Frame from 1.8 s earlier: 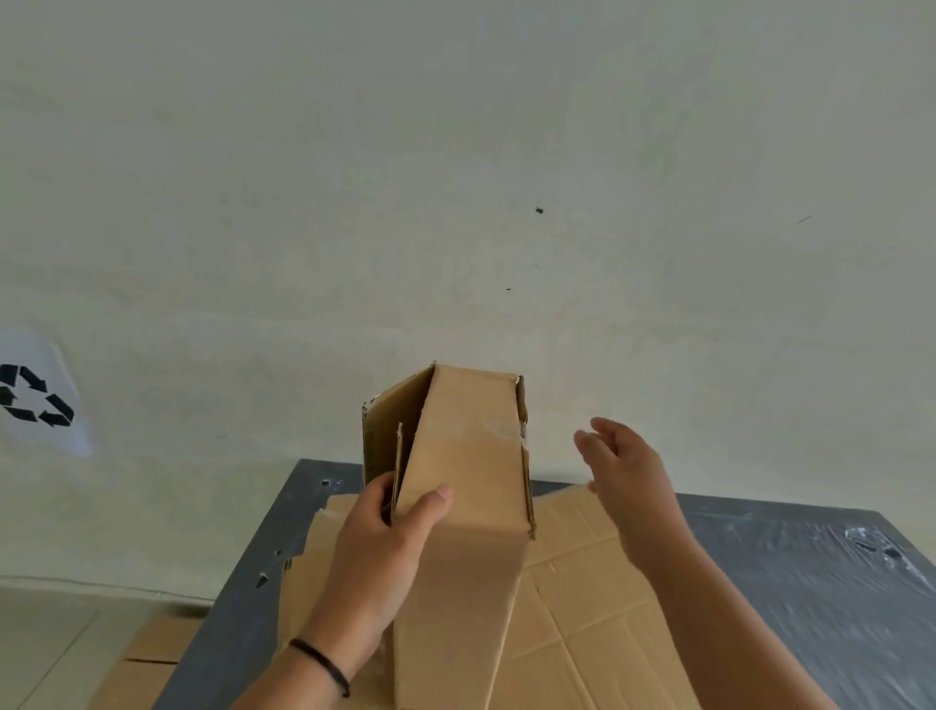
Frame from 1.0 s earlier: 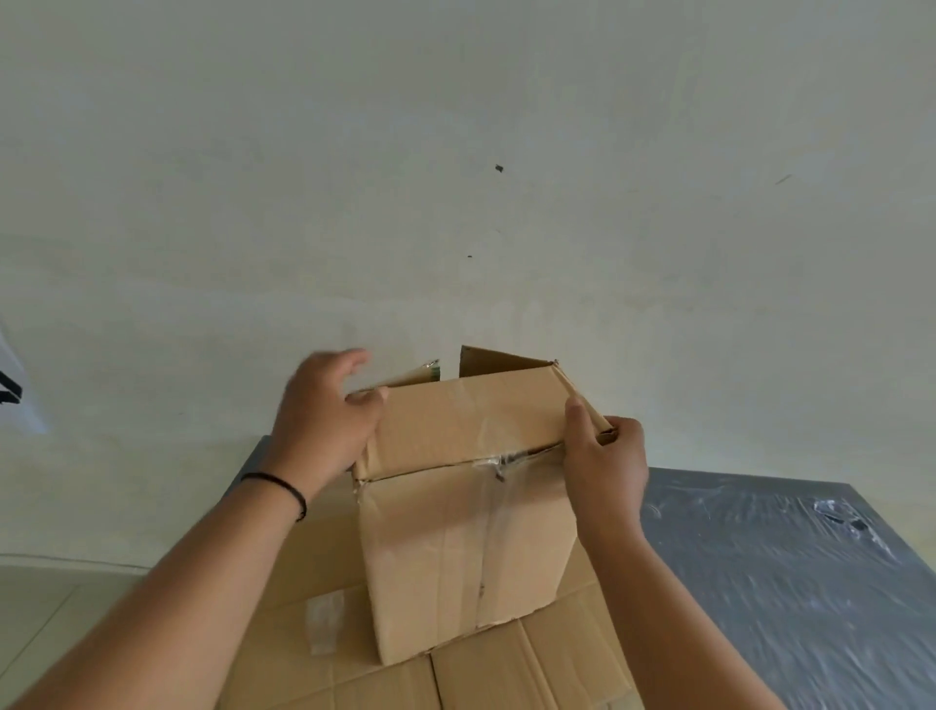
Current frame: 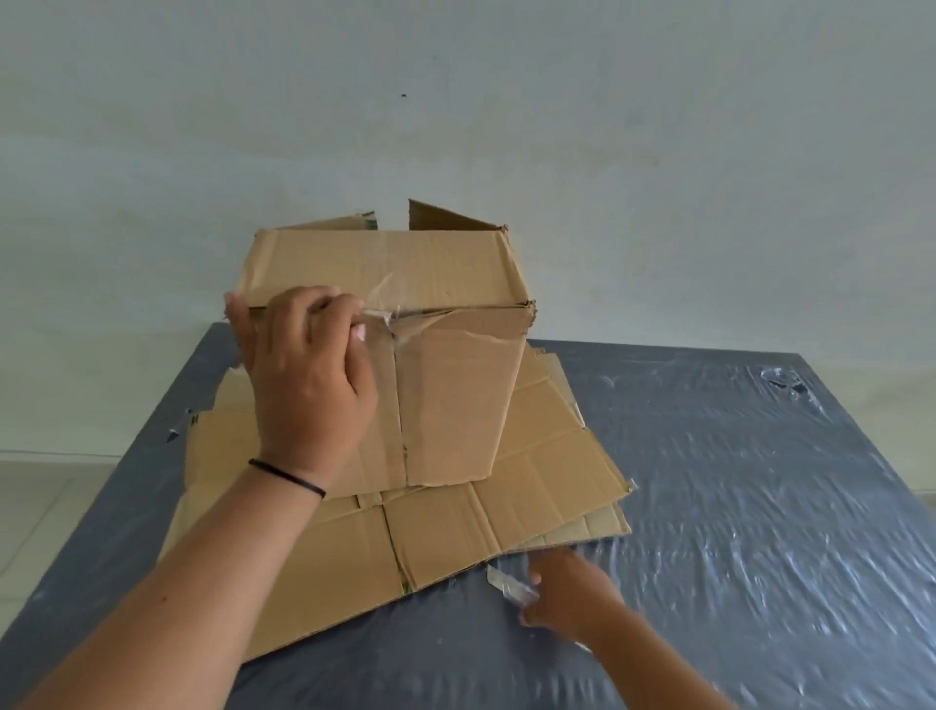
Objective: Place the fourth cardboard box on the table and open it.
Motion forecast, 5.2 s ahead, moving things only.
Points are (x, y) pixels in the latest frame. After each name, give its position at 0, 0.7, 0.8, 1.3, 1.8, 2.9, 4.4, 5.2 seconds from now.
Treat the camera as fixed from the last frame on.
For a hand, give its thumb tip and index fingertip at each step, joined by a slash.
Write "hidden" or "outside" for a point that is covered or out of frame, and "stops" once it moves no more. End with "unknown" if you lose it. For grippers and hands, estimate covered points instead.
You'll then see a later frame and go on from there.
taped brown cardboard box with green print inside: (388, 344) (381, 338) (380, 338) (378, 348) (374, 348) (388, 355) (433, 332) (297, 361)
clear utility knife with yellow end: (544, 612) (530, 448) (505, 349) (378, 204) (348, 198) (292, 156) (600, 386) (365, 219)
left hand: (340, 322)/(345, 309) (318, 304)/(324, 292) (316, 302)/(323, 294) (316, 315)/(323, 311) (315, 315)/(323, 309) (325, 322)/(333, 323) (229, 301)/(238, 320) (124, 245)/(166, 248)
right hand: (523, 610)/(533, 582) (539, 461)/(537, 483) (517, 379)/(500, 379) (414, 231)/(405, 243) (404, 232)/(390, 255) (389, 235)/(419, 237) (543, 363)/(553, 366) (376, 282)/(432, 269)

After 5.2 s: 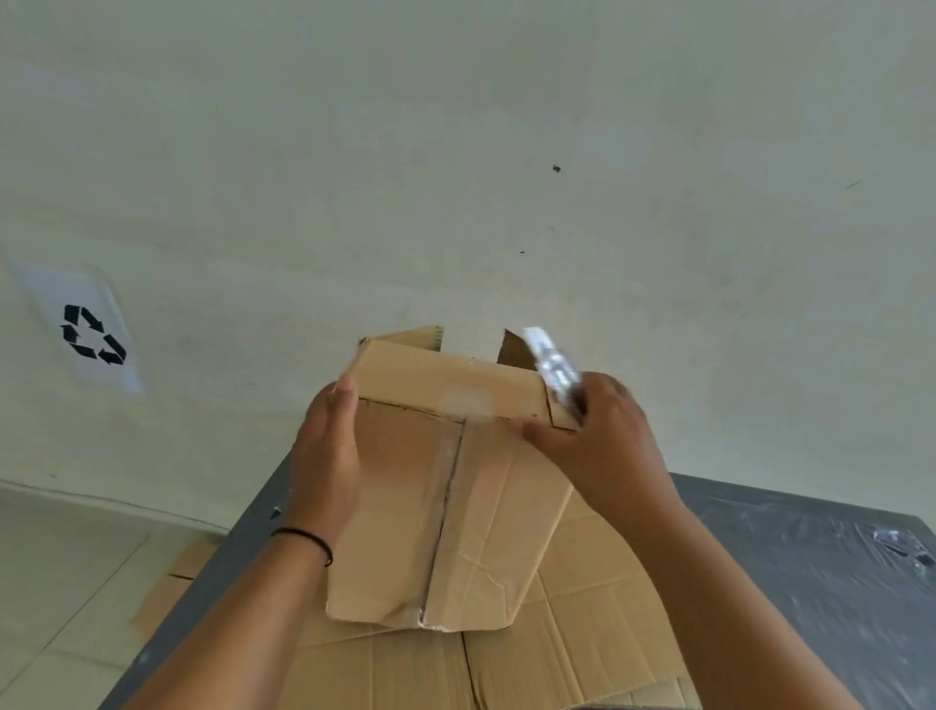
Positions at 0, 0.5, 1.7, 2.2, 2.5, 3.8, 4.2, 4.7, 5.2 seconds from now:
taped brown cardboard box with green print inside: (446, 476) (468, 484) (474, 497) (474, 496) (476, 500) (477, 492) (467, 472) (465, 466) (463, 465)
clear utility knife with yellow end: (575, 403) (619, 430) (529, 420) (529, 410) (529, 409) (593, 504) (573, 448) (525, 520) (504, 539)
left hand: (341, 372)/(363, 374) (382, 400)/(365, 383) (425, 463)/(417, 470) (430, 467)/(420, 470) (432, 470)/(419, 473) (421, 463)/(432, 465) (443, 461)/(455, 457) (451, 441)/(453, 437) (450, 440)/(449, 440)
right hand: (518, 417)/(563, 410) (545, 419)/(600, 439) (503, 407)/(482, 407) (488, 400)/(488, 414) (490, 407)/(512, 421) (552, 478)/(553, 493) (563, 429)/(557, 436) (517, 509)/(498, 497) (506, 541)/(493, 510)

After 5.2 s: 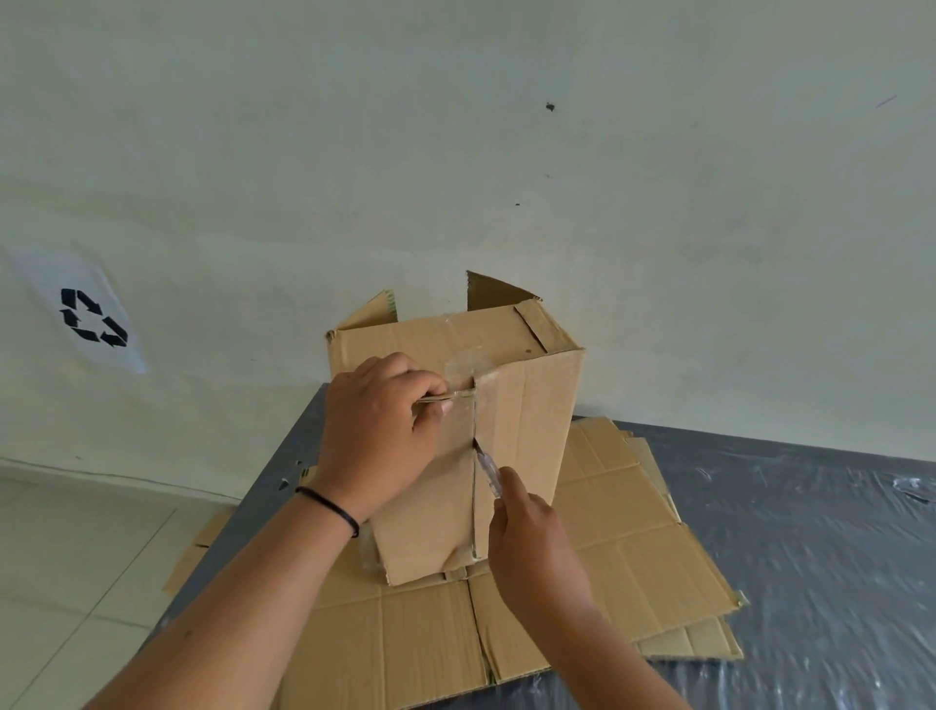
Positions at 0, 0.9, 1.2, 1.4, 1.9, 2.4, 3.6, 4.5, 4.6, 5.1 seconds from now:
taped brown cardboard box with green print inside: (456, 427) (444, 416) (450, 418) (450, 420) (434, 415) (442, 415) (436, 419) (454, 436) (444, 435) (444, 436)
clear utility knife with yellow end: (505, 501) (478, 549) (481, 540) (482, 539) (475, 550) (479, 587) (547, 340) (574, 364) (574, 367) outside
left hand: (441, 403)/(440, 402) (431, 372)/(428, 376) (436, 369)/(433, 374) (433, 370)/(432, 376) (418, 361)/(414, 365) (426, 370)/(422, 372) (423, 415)/(428, 404) (493, 429)/(473, 430) (468, 431)/(448, 440) (456, 445)/(421, 414)
right hand: (506, 502)/(492, 472) (488, 564)/(479, 545) (494, 558)/(480, 538) (490, 550)/(476, 538) (493, 578)/(475, 552) (494, 609)/(481, 569) (522, 320)/(532, 341) (534, 347)/(551, 373) (534, 342)/(544, 353) outside/(619, 671)

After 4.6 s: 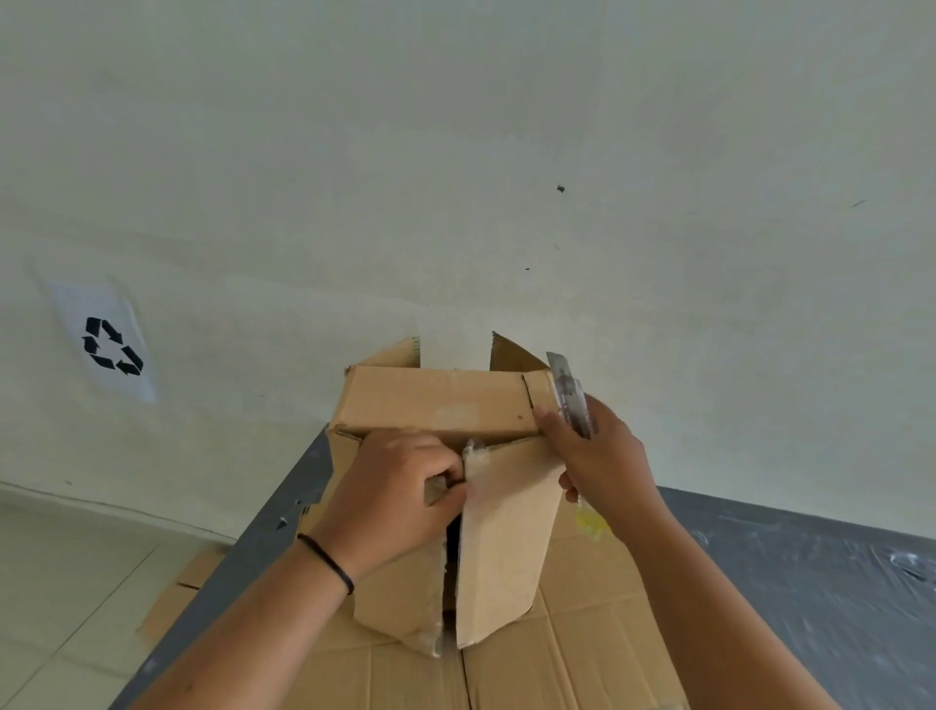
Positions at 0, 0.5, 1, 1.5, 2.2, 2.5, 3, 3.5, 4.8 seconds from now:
taped brown cardboard box with green print inside: (453, 486) (449, 484) (456, 491) (456, 484) (425, 465) (429, 470) (435, 475) (422, 462) (448, 489)
clear utility knife with yellow end: (579, 433) outside outside stops
left hand: (476, 484)/(457, 491) (463, 496)/(431, 464) (439, 509)/(392, 422) (363, 499)/(353, 411) (348, 498)/(331, 492) (354, 481)/(325, 452) (420, 444)/(408, 442) (404, 405)/(394, 386) (369, 354)/(332, 336)
right hand: (541, 402)/(550, 413) outside (580, 654)/(604, 608) (508, 498)/(564, 426) (539, 524)/(538, 457) (561, 527)/(539, 484) (554, 530)/(550, 475) (411, 615)/(400, 563) (555, 463)/(549, 450)

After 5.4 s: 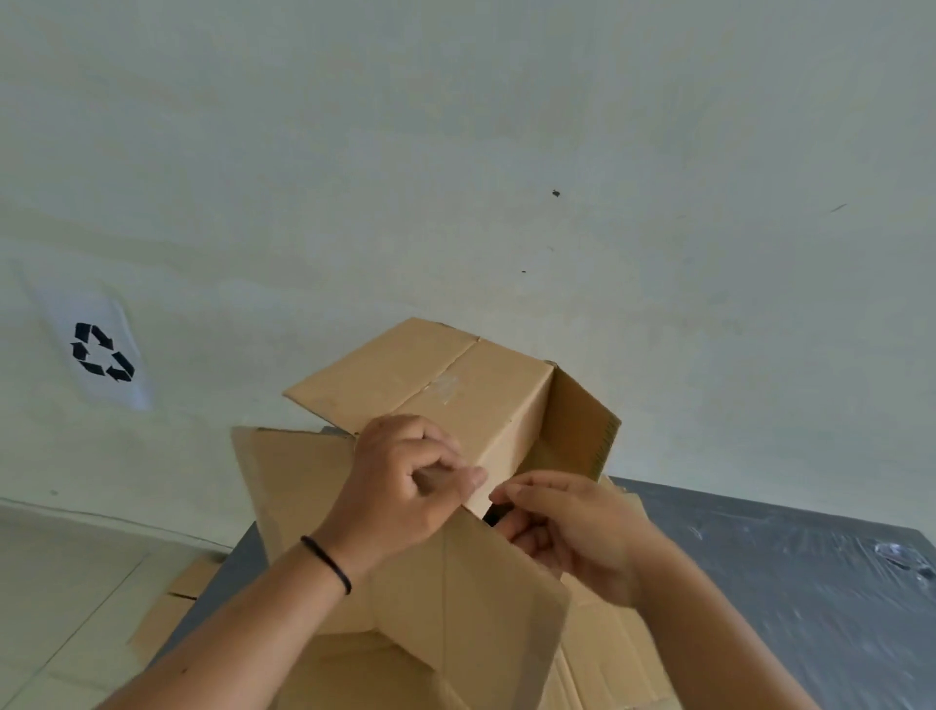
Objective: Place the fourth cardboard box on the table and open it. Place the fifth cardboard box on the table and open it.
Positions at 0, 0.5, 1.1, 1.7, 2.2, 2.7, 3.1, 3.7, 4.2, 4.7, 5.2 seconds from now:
taped brown cardboard box with green print inside: (431, 490) (471, 491) (462, 485) (475, 496) (486, 549) (510, 630) (498, 654) stops
left hand: (483, 473)/(469, 479) (433, 477)/(457, 448) (533, 491)/(555, 439) (485, 438)/(511, 394) (410, 571)/(445, 511) outside outside/(272, 708) outside outside (65, 579)/(76, 568) (153, 622)/(148, 606)
right hand: (506, 493)/(491, 505) (530, 497)/(517, 500) (599, 414)/(554, 427) (520, 620)/(507, 609) (684, 626)/(671, 619) (626, 665)/(634, 687) outside/(643, 681) (99, 640)/(118, 605) (111, 562)/(139, 543) (185, 605)/(210, 607) (235, 625)/(276, 627)

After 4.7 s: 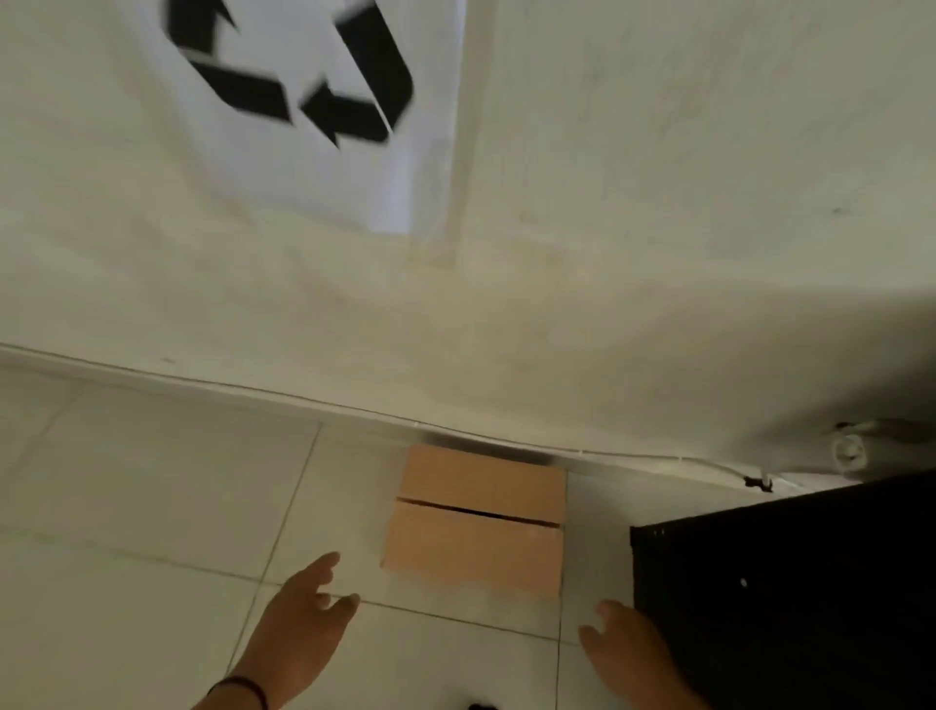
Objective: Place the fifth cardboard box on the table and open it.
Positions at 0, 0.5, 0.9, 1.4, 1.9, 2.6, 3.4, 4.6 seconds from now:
plain brown cardboard box: (477, 520) (477, 520) (469, 522) (432, 505) hidden hidden hidden hidden
left hand: (356, 602)/(345, 559) (418, 552)/(384, 518) (417, 525)/(396, 516) (331, 480)/(326, 466) unknown
right hand: (578, 617)/(593, 599) (528, 548)/(573, 541) (537, 561)/(550, 550) (584, 582)/(600, 548) unknown

